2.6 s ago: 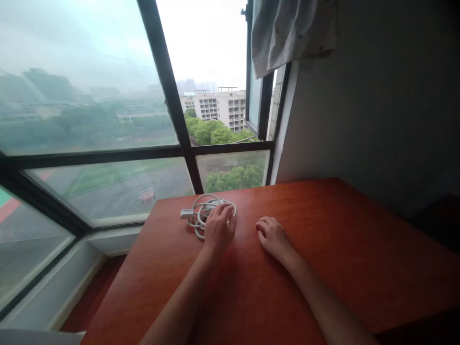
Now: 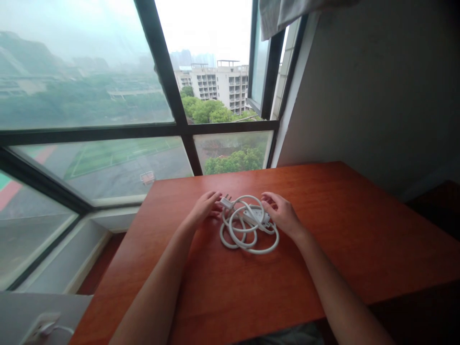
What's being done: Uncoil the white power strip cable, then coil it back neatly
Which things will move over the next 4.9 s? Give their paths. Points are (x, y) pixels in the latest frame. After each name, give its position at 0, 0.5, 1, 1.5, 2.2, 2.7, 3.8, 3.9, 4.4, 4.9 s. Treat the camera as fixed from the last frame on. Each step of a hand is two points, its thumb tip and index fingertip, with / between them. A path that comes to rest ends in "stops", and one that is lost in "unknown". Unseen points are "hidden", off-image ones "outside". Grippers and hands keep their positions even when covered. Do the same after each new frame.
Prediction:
white power strip with cable: (249, 221) (248, 222) (256, 221) (259, 219) (254, 217) (251, 211) (251, 210) (251, 210) (252, 210) (257, 210)
left hand: (223, 193)/(223, 197) (227, 197)/(228, 193) (268, 222)/(260, 212) (262, 218)/(256, 221) (252, 212)/(249, 215) (247, 205)/(245, 210) (248, 209)/(247, 212) (247, 209)/(246, 212) (248, 209)/(246, 213) (253, 209)/(252, 210)
right hand: (264, 203)/(261, 196) (265, 203)/(263, 203) (268, 222)/(271, 224) (269, 223)/(270, 224) (263, 224)/(263, 224) (263, 209)/(264, 211) (262, 214)/(253, 203) (263, 214)/(253, 201) (263, 209)/(258, 198) (271, 199)/(264, 188)

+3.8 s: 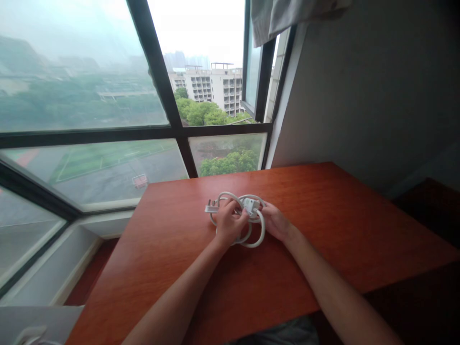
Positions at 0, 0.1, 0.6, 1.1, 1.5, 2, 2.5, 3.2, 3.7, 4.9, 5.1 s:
white power strip with cable: (247, 211) (247, 211) (248, 211) (252, 211) (253, 212) (257, 212) (256, 210) (257, 209) (257, 204) (254, 219) (254, 219)
left hand: (244, 210)/(243, 213) (243, 210)/(242, 213) (244, 210)/(242, 214) (249, 209)/(247, 211) (252, 210)/(248, 210) (257, 210)/(255, 207) (252, 205)/(251, 205) (250, 202)/(249, 204) (247, 201)/(247, 206) (218, 208)/(216, 203) (219, 208)/(216, 202)
right hand: (257, 214)/(248, 203) (258, 215)/(249, 202) (258, 209)/(253, 199) (266, 199)/(259, 189) (258, 203)/(260, 209) (267, 210)/(264, 214) (267, 205)/(264, 211) (270, 205)/(268, 211) (280, 197)/(273, 197) (291, 234)/(295, 216) (292, 238)/(294, 217)

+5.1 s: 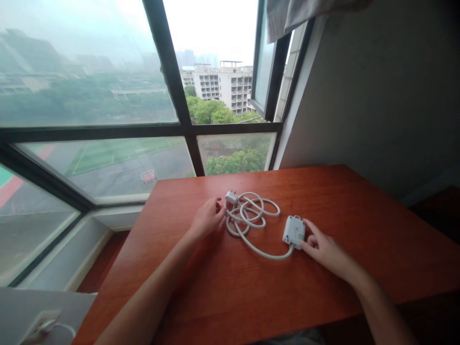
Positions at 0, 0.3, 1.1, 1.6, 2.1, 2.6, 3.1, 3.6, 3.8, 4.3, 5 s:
white power strip with cable: (262, 220) (261, 221) (255, 221) (258, 219) (258, 219) (258, 220) (257, 222) (254, 223) stops
left hand: (227, 208)/(223, 201) (226, 205)/(223, 202) (227, 208)/(226, 200) (234, 199)/(236, 189) (237, 204)/(235, 201) (244, 211)/(250, 210) (237, 240)/(227, 240) (224, 210)/(229, 211) (226, 209)/(230, 208) (225, 209)/(226, 211) (223, 211)/(224, 213)
right hand: (301, 242)/(303, 220) (294, 227)/(288, 214) (251, 223)/(252, 224) (250, 219)/(252, 216) (254, 206)/(248, 200) (253, 206)/(247, 202) (254, 204)/(249, 203) (255, 204)/(249, 202) (253, 206)/(248, 205) (248, 219)/(249, 203) (253, 247)/(249, 247)

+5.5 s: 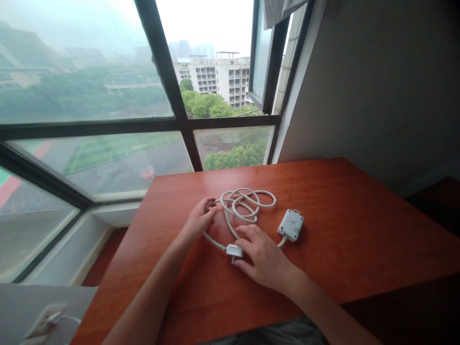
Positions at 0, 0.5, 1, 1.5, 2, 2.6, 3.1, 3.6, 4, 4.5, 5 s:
white power strip with cable: (252, 217) (253, 212) (242, 211) (246, 217) (247, 218) (249, 222) (254, 219) (258, 219) (259, 219) (256, 224) (253, 220)
left hand: (220, 208)/(218, 201) (223, 232)/(228, 214) (176, 187)/(181, 191) (176, 188)/(180, 193) (189, 193)/(195, 188) (226, 213)/(230, 210) (239, 209)/(240, 209) (250, 215)/(247, 211) (251, 223)/(248, 215) (238, 215)/(242, 213) (240, 212)/(246, 209)
right hand: (238, 264)/(234, 250) (249, 204)/(238, 206) (245, 216)/(246, 219) (266, 191)/(265, 193) (255, 227)/(249, 209) (273, 204)/(264, 207) (275, 208)/(271, 196) (272, 223)/(261, 203) (273, 208)/(262, 200) (263, 203)/(267, 207) (256, 203)/(246, 200)

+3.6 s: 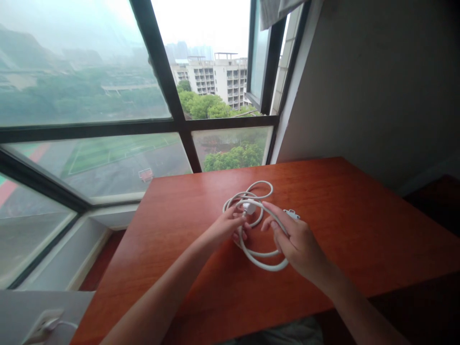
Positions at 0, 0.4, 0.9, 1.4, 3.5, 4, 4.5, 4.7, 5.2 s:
white power strip with cable: (257, 220) (258, 220) (255, 225) (252, 221) (259, 213) (257, 213) (250, 219) (248, 218) (252, 214)
left hand: (249, 216)/(246, 213) (250, 224)/(247, 217) (237, 216)/(241, 214) (239, 213)/(245, 210) (215, 220)/(213, 225) (240, 196)/(241, 189) (257, 209)/(266, 201) (259, 215)/(270, 209) (217, 200)/(217, 196)
right hand: (271, 225)/(260, 205) (272, 209)/(261, 201) (262, 204)/(266, 208) (255, 204)/(245, 201) (368, 191)/(372, 195) (314, 182)/(311, 185) (269, 172)/(263, 186) (262, 172)/(258, 177) (286, 185)/(284, 178)

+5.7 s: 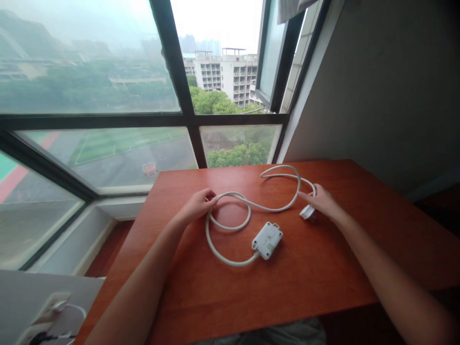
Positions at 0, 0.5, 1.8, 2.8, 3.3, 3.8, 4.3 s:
white power strip with cable: (259, 212) (255, 214) (252, 209) (244, 203) (246, 197) stops
left hand: (220, 199)/(217, 201) (218, 194)/(220, 194) (244, 258)/(242, 223) (219, 244)/(214, 232) (235, 210)/(227, 203) (227, 193)/(235, 194) (233, 199)/(235, 192)
right hand: (298, 193)/(305, 192) (291, 201)/(286, 190) (235, 264)/(225, 236) (240, 209)/(237, 210) (240, 209)/(236, 207) (235, 218)/(230, 214) (241, 204)/(239, 202)

